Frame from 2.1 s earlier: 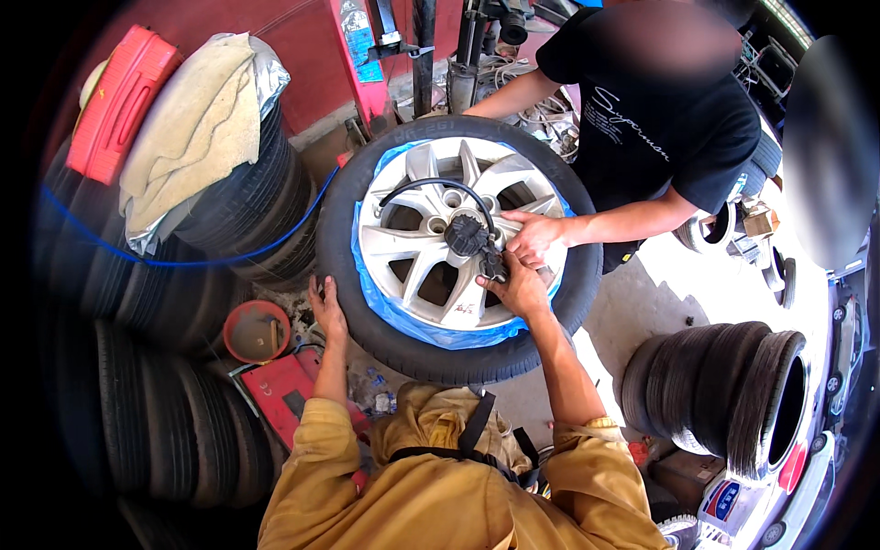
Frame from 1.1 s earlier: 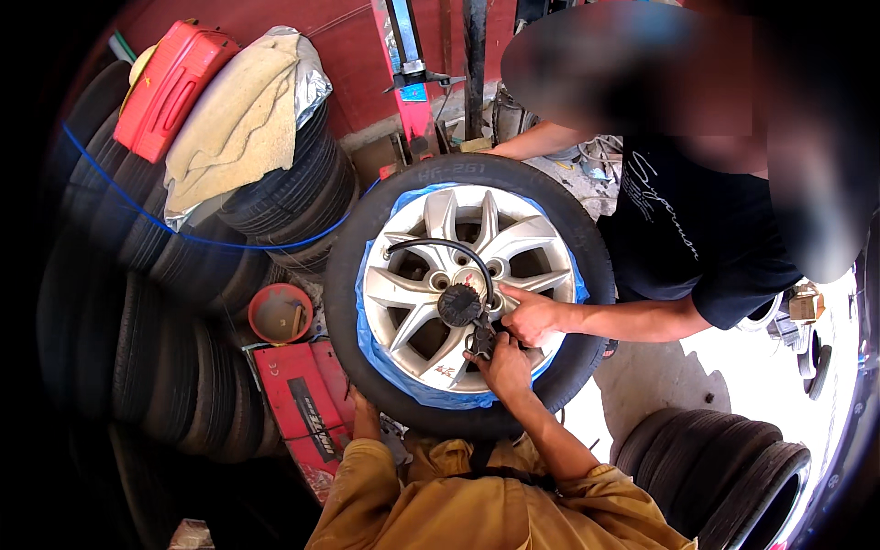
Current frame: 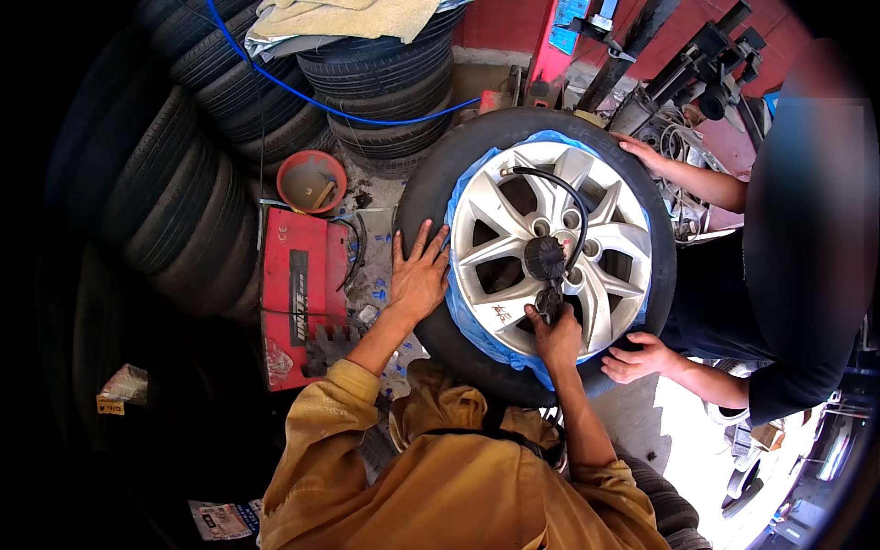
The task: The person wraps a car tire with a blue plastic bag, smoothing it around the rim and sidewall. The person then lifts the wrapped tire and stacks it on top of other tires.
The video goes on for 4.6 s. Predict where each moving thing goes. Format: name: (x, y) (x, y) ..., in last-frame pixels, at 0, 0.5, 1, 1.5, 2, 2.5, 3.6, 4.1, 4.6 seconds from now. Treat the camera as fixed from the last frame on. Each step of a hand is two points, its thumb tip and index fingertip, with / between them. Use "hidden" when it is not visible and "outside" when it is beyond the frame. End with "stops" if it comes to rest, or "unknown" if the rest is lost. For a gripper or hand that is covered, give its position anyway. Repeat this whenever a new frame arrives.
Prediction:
car wheel with black tire, silver rim and blue plastic wrap: (539, 256) (542, 254) (544, 251) (539, 246) (533, 239) (536, 240) (536, 253) (528, 257) (584, 305)
tire inflator gauge with air hose: (546, 264) (545, 264) (535, 260) (549, 282) (559, 288) (558, 285) (548, 260) (605, 300) (621, 359)
left hand: (442, 277)/(447, 243) (446, 260)/(457, 231) (449, 269)/(462, 227) (434, 269)/(450, 238) (459, 230)/(478, 190) (458, 230)/(479, 192) (441, 201)/(449, 209) (414, 199)/(422, 202) (465, 201)/(476, 198)
right hand: (528, 311)/(554, 313) (529, 308)/(556, 313) (521, 308)/(551, 309) (530, 318)/(562, 315) (534, 318)/(564, 322) (534, 315)/(567, 315) (517, 304)/(559, 290) (560, 340)/(590, 315) (583, 390)/(598, 371)

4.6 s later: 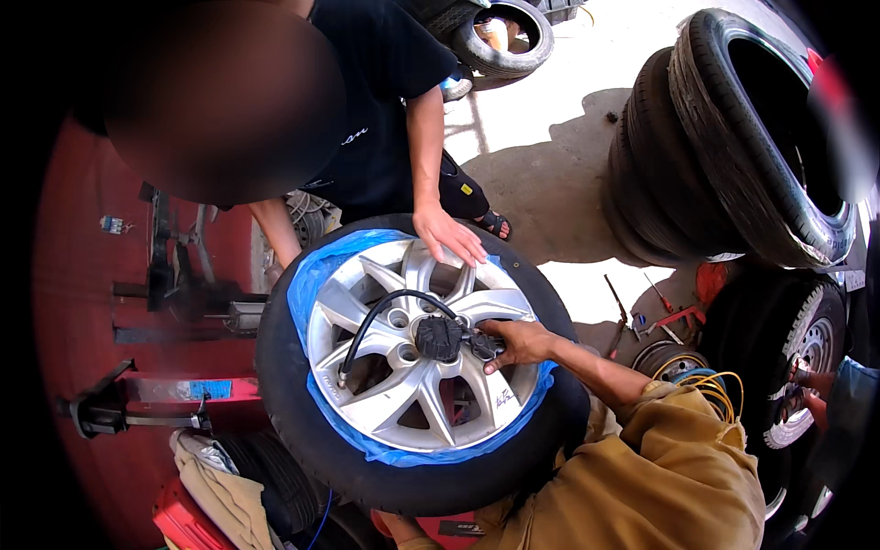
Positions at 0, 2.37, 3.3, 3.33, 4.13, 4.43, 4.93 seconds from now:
car wheel with black tire, silver rim and blue plastic wrap: (419, 357) (513, 211) (537, 195) (538, 196) (542, 192) (537, 188) (524, 190)
tire inflator gauge with air hose: (445, 340) (551, 172) stops
left hand: (361, 466)/(361, 449) (514, 182)/(524, 163) (582, 151)/(576, 142) (581, 152)/(575, 145) (559, 154)/(558, 158) (566, 153)/(558, 158) (543, 146)/(539, 150)
right hand: (486, 374)/(480, 330) (568, 215)/(571, 218) (596, 168)/(601, 186) (596, 169)/(600, 187) (587, 172)/(586, 190) (597, 191)/(597, 206) (574, 181)/(579, 198)

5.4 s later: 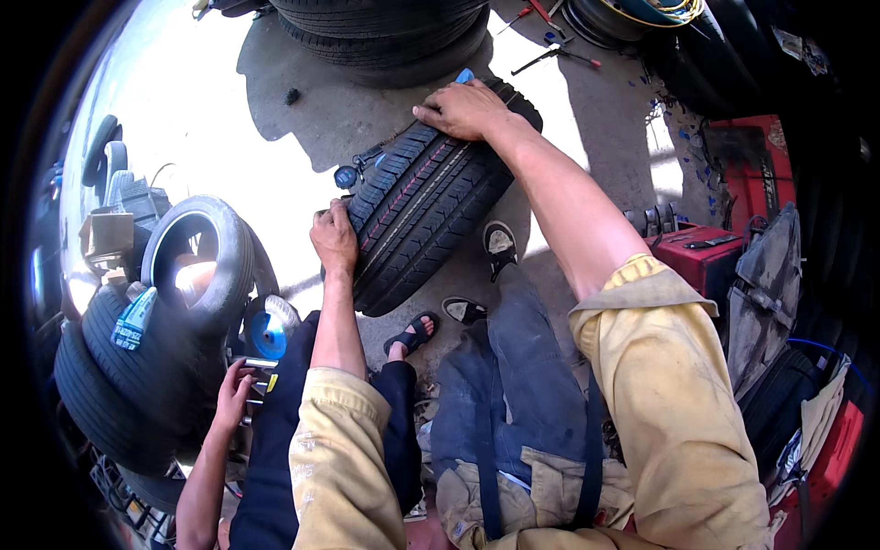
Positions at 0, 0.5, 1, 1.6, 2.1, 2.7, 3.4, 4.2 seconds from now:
car wheel with black tire, silver rim and blue plastic wrap: (433, 199) (421, 226) (392, 245) (407, 246) (358, 218) (350, 188) (365, 186) (323, 162)
left hand: (334, 200)/(342, 207) (320, 235)/(329, 245) (382, 300)/(378, 292) (368, 319)/(366, 313) (292, 231)/(303, 236) (276, 152)/(281, 153) (295, 163)/(303, 183) (266, 128)/(269, 140)
right hand: (413, 112)/(427, 116) (356, 199)/(375, 200) (386, 160)/(409, 167) (403, 237)/(406, 233) (325, 119)/(344, 120) (287, 123)/(300, 117) (314, 119)/(331, 118) (275, 124)/(284, 121)

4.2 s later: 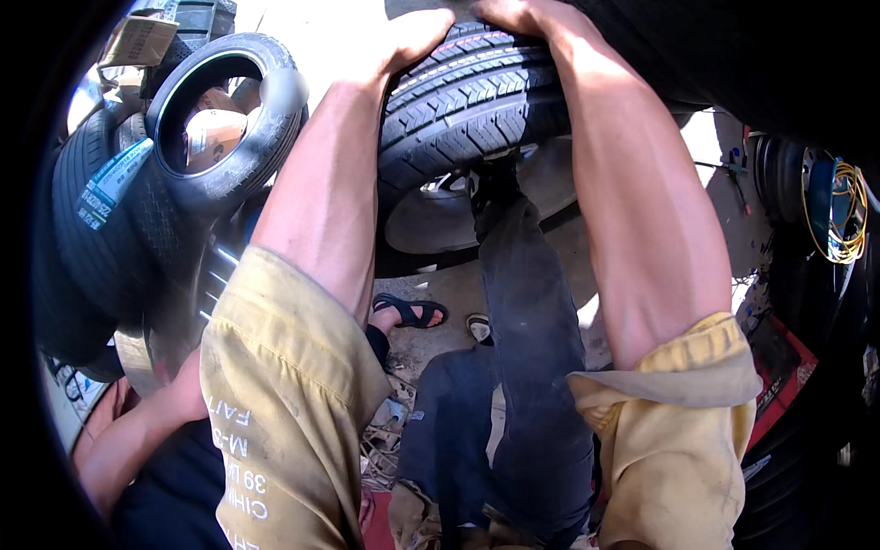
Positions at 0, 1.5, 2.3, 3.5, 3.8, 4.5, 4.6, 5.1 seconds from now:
car wheel with black tire, silver rim and blue plastic wrap: (474, 144) (488, 338) (496, 339) (417, 254) (422, 208) (428, 262) (414, 247) (382, 206)
left hand: (425, 38)/(411, 52) (427, 437)/(426, 412) (416, 392)/(420, 372) (348, 169)/(365, 160) (356, 101)/(372, 101) (410, 176)/(423, 184) (400, 156)/(412, 161) (351, 87)/(368, 102)
right hand: (441, 40)/(450, 40) (518, 263)/(530, 259) (505, 297)/(512, 282) (355, 158)/(370, 148) (363, 95)/(381, 89) (418, 155)/(435, 144) (405, 137)/(421, 132) (352, 97)/(365, 83)

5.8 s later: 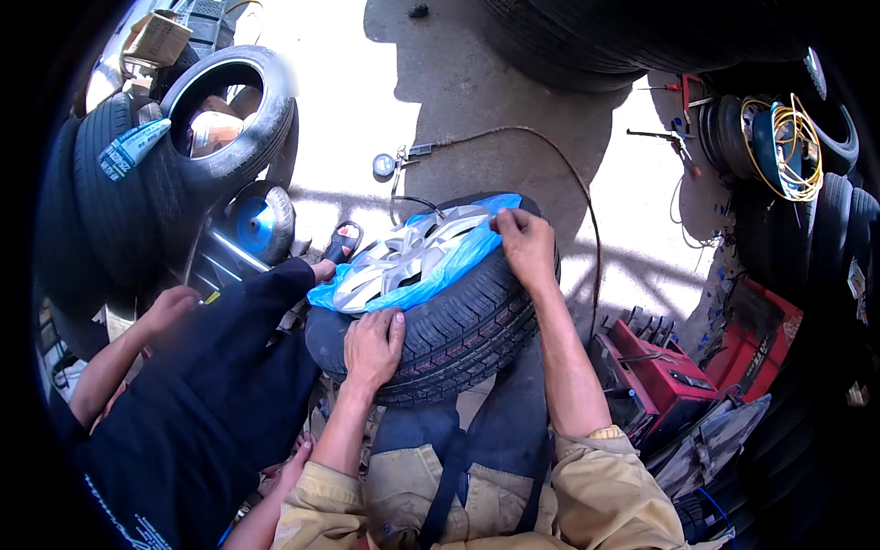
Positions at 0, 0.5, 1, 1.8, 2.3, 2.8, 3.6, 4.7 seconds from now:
car wheel with black tire, silver rim and blue plastic wrap: (433, 296) (436, 301) (432, 282) (378, 189) (379, 189) (407, 325) (431, 300) (399, 203)
left hand: (397, 317)/(393, 312) (409, 369)/(405, 351) (365, 316)/(371, 312) (323, 120)/(327, 131) (320, 97)/(327, 103) (385, 302)/(382, 296) (396, 389)/(387, 373) (351, 134)/(356, 149)
right hand: (486, 214)/(484, 225) (434, 264)/(449, 264) (436, 255)/(441, 247) (336, 104)/(362, 102) (338, 79)/(355, 80) (499, 228)/(505, 209) (435, 254)/(445, 253) (390, 109)/(422, 116)

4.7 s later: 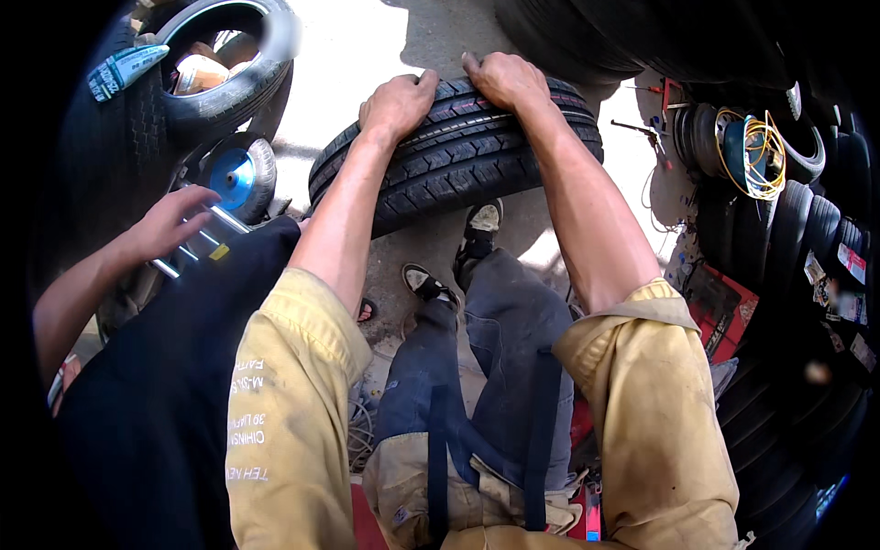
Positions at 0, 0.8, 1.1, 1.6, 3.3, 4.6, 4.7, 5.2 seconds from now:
car wheel with black tire, silver rim and blue plastic wrap: (454, 151) (415, 128) (472, 239) (511, 265) (442, 153) (499, 169) (504, 165) (475, 156)
wooden-handled brush: hidden hidden hidden hidden (559, 512) (590, 218) (579, 209) (551, 192)
left hand: (426, 74)/(412, 92) (392, 34)/(382, 40) (444, 186)/(431, 190) (413, 261)/(411, 245) (491, 18)/outside (475, 107)/(450, 75) (471, 119)/(447, 85) (445, 112)/(417, 85)
right hand: (468, 61)/(486, 76) (407, 25)/(414, 34) (517, 166)/(524, 168) (564, 285)/(573, 275) (564, 507)/(561, 510) (591, 215)/(590, 217) (589, 205)/(583, 210) (574, 203)/(567, 204)

